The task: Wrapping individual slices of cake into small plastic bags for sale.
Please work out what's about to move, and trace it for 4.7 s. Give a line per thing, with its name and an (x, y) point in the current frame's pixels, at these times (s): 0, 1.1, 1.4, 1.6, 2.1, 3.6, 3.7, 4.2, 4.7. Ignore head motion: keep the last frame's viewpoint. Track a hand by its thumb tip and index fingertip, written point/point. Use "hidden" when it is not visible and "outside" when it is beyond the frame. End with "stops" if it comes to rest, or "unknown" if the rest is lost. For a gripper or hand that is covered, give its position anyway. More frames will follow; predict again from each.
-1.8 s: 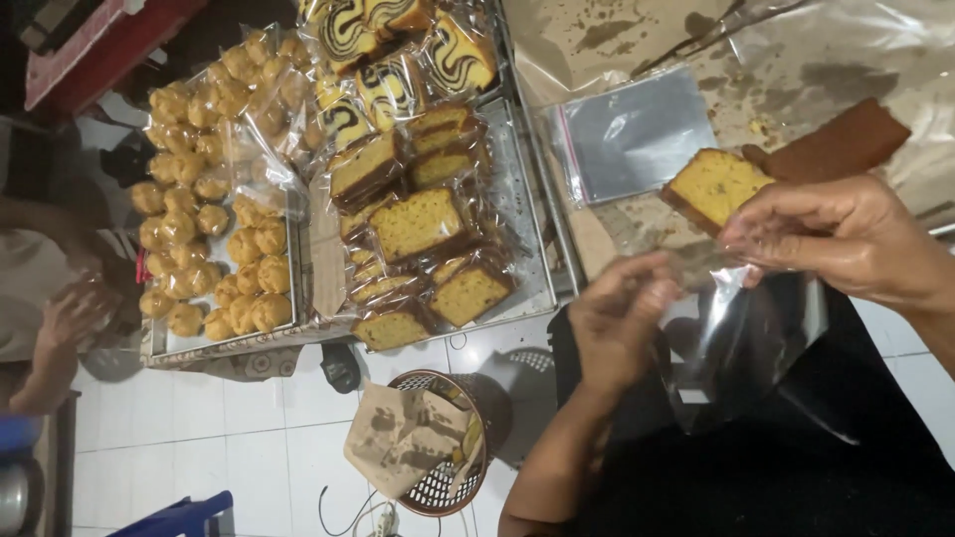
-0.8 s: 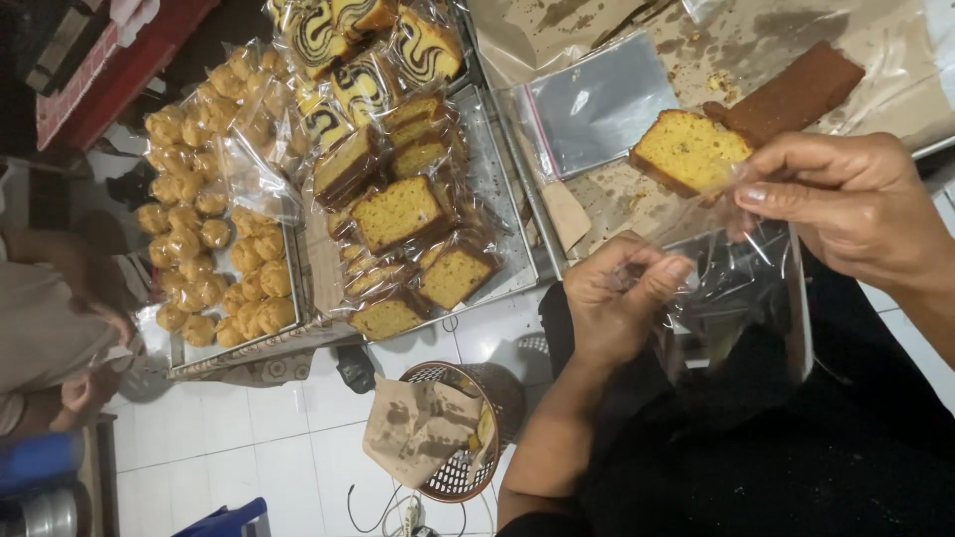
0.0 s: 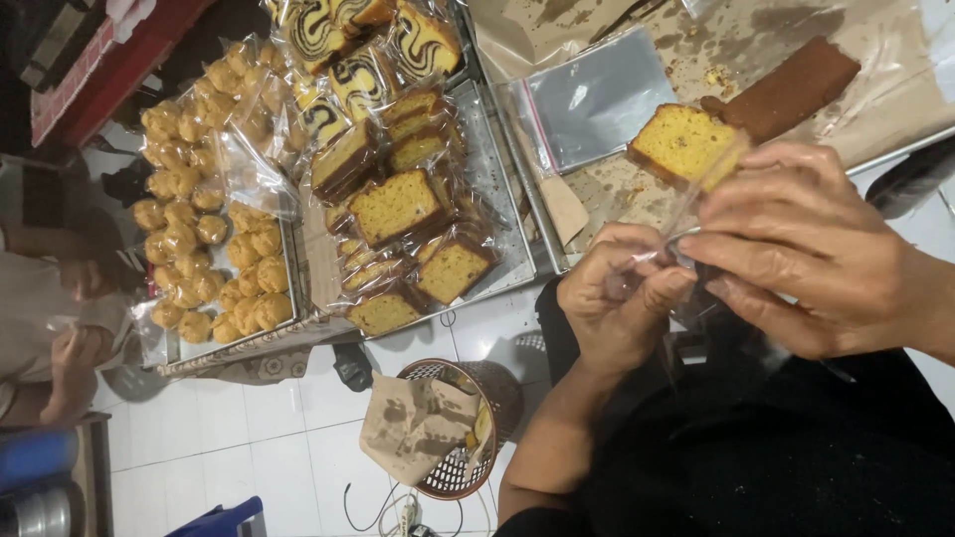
yellow cake slice with brown crust: (686, 145) (686, 145) (686, 145) (686, 145) (669, 149) (894, 276) (903, 292) (911, 304) (897, 308)
small clear plastic bag: (716, 306) (632, 325) (625, 330) (614, 341) (652, 357) (814, 349) stops
left hand: (687, 279)/(663, 277) (594, 343)/(593, 333) (603, 337)/(602, 333) (582, 347)/(566, 346) (623, 378)/(629, 342) (789, 326)/(755, 280) (794, 315)/(784, 259) (782, 318)/(803, 261) (788, 326)/(792, 316)
right hand: (726, 285)/(690, 257) (609, 363)/(576, 341) (622, 355)/(591, 342) (674, 250)/(658, 253) (668, 172)/(717, 141) (913, 275)/outside (917, 292)/outside (920, 305)/outside (902, 309)/outside

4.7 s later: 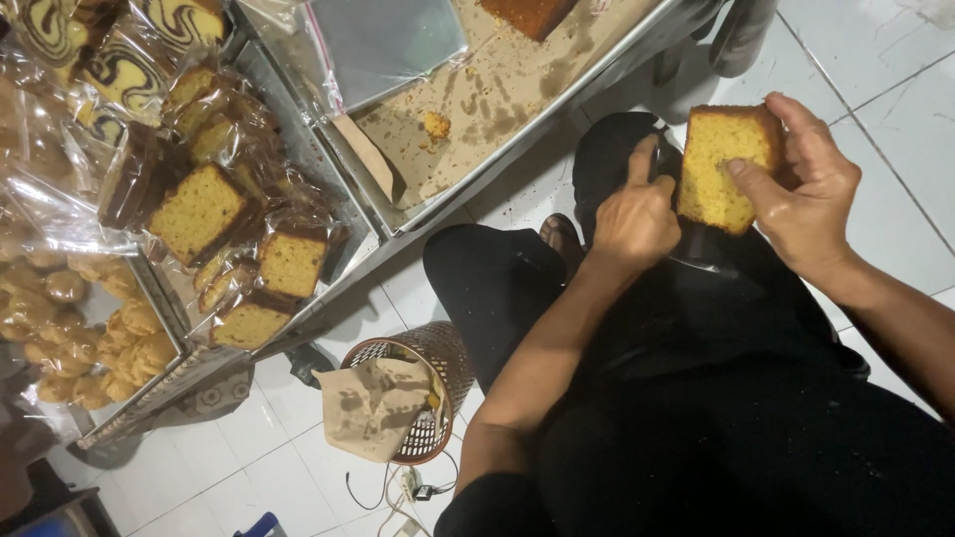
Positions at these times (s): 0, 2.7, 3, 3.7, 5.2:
yellow cake slice with brown crust: (731, 167) hidden (881, 118) (734, 182) (691, 238)
small clear plastic bag: (689, 231) (643, 193) (683, 201) (676, 245) (631, 268)
left hand: (659, 213)/(663, 200) (592, 181)/(615, 106) (656, 215)/(650, 146) (665, 223)/(662, 178) (640, 195)/(634, 204)

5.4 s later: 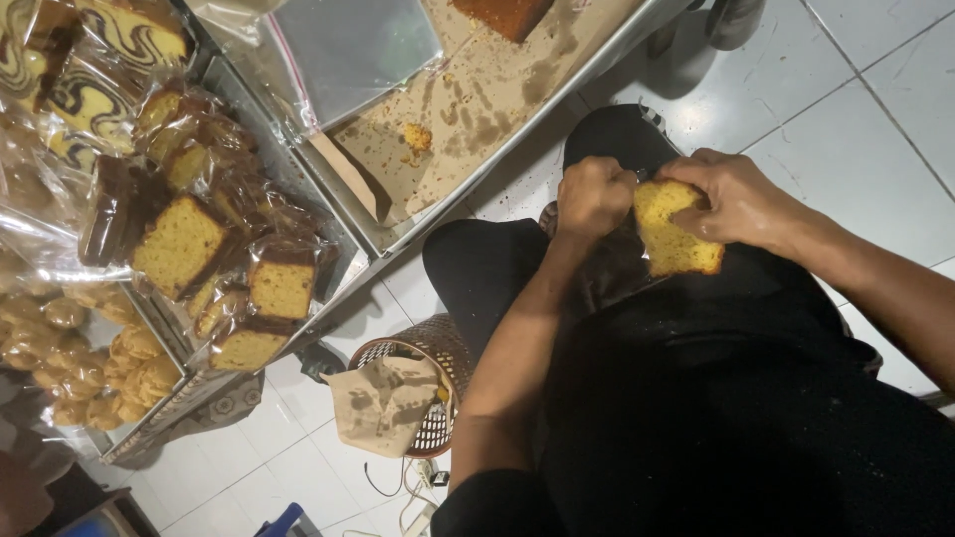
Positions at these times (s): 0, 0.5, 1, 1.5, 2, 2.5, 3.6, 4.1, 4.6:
yellow cake slice with brown crust: (677, 225) (666, 242) (666, 247) (669, 248) (667, 250) (660, 249) (668, 252) (650, 249) (641, 250)
small clear plastic bag: (621, 260) (613, 267) (606, 275) (614, 272) (613, 273) (618, 275) (632, 276) (612, 272) (602, 277)
left hand: (624, 181)/(620, 193) (621, 181)/(629, 185) (597, 207)/(600, 208) (606, 217)/(611, 218) (605, 217)/(608, 213) (613, 230)/(601, 224) (630, 233)/(622, 235) (601, 213)/(593, 180) (606, 207)/(612, 210)
right hand: (690, 219)/(662, 182) (668, 231)/(638, 199) (672, 236)/(641, 202) (673, 231)/(634, 205) (664, 242)/(635, 211) (658, 236)/(631, 206) (665, 236)/(630, 211) (645, 238)/(627, 183) (642, 240)/(617, 204)

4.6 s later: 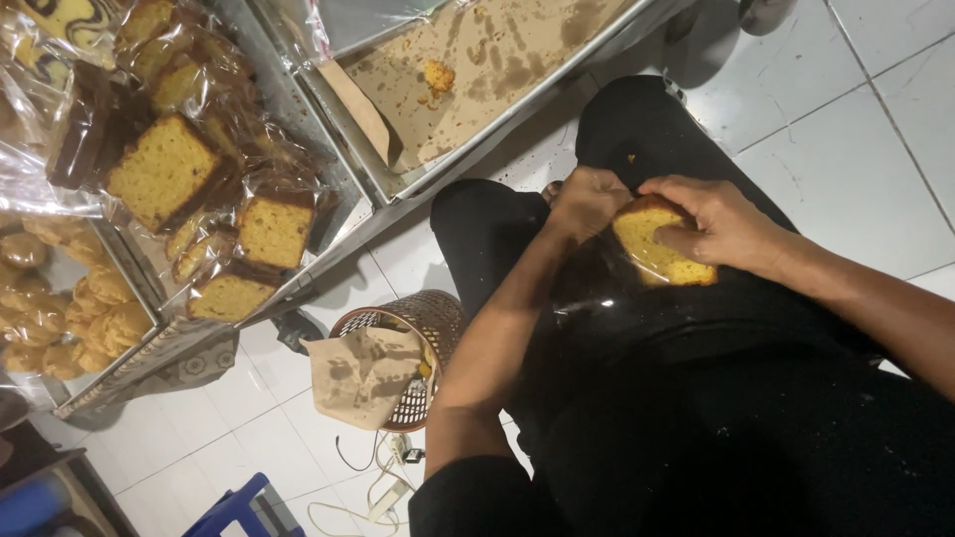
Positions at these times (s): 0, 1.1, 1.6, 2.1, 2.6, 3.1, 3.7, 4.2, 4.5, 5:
yellow cake slice with brown crust: (661, 242) (628, 226) (650, 207) (633, 211) (636, 207) (630, 201) (641, 238) (644, 326) (650, 320) (673, 195)
small clear plastic bag: (612, 268) (612, 269) (637, 255) (630, 252) (631, 250) (629, 246) (639, 261) (636, 312) (641, 309) (701, 188)
left hand: (624, 197)/(629, 201) (580, 187)/(589, 189) (596, 171)/(604, 175) (583, 182)/(589, 173) (583, 174)/(592, 175) (582, 177)/(594, 171) (554, 211)/(570, 214) (539, 327)/(557, 327) (545, 332)/(555, 332) (689, 106)/(692, 90)
right hand: (664, 231)/(642, 193) (687, 246)/(656, 214) (737, 204)/(713, 198) (700, 222)/(682, 214) (711, 213)/(695, 213) (700, 207)/(689, 208) (731, 237)/(720, 245) (749, 317)/(737, 327) (757, 320)/(754, 340) (796, 215)/(789, 230)

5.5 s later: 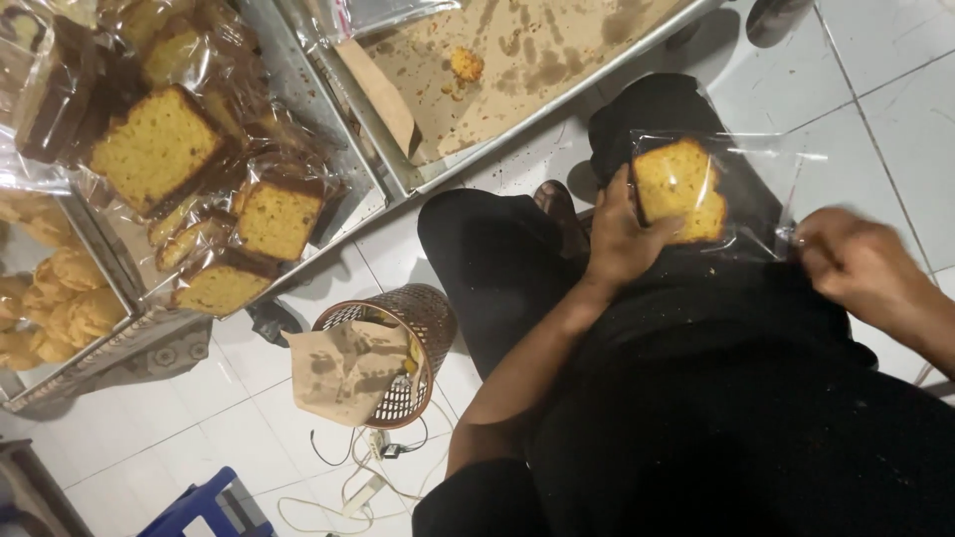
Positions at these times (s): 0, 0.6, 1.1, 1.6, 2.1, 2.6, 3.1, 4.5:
left hand: (675, 225)/(634, 166) (634, 231)/(643, 216) (628, 217)/(634, 218) (622, 209)/(631, 214) (618, 230)/(627, 228) (621, 218)/(631, 212) (602, 213)/(610, 212) (706, 261)/(699, 171)
right hand: (823, 259)/(806, 250) (759, 227)/(739, 219) (751, 226)/(753, 203) (747, 222)/(732, 213) (762, 216)/(741, 205) (737, 218)/(719, 204) (721, 237)/(718, 217) (777, 221)/(787, 178)

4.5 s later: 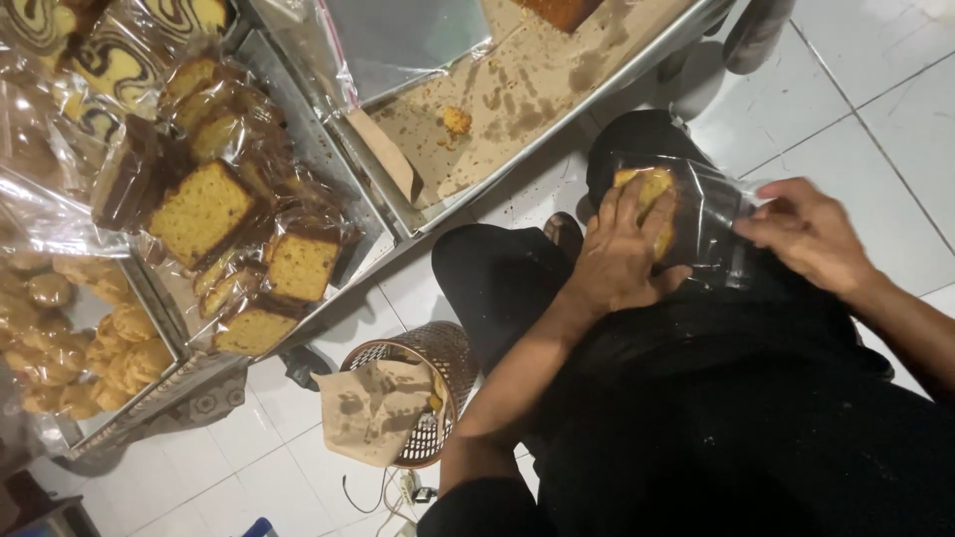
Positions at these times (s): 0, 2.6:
small clear plastic bag: (686, 221) (503, 326)
left hand: (685, 273)/(669, 192) (482, 430)/(501, 418)
right hand: (749, 232)/(754, 192) (590, 315)/(543, 314)

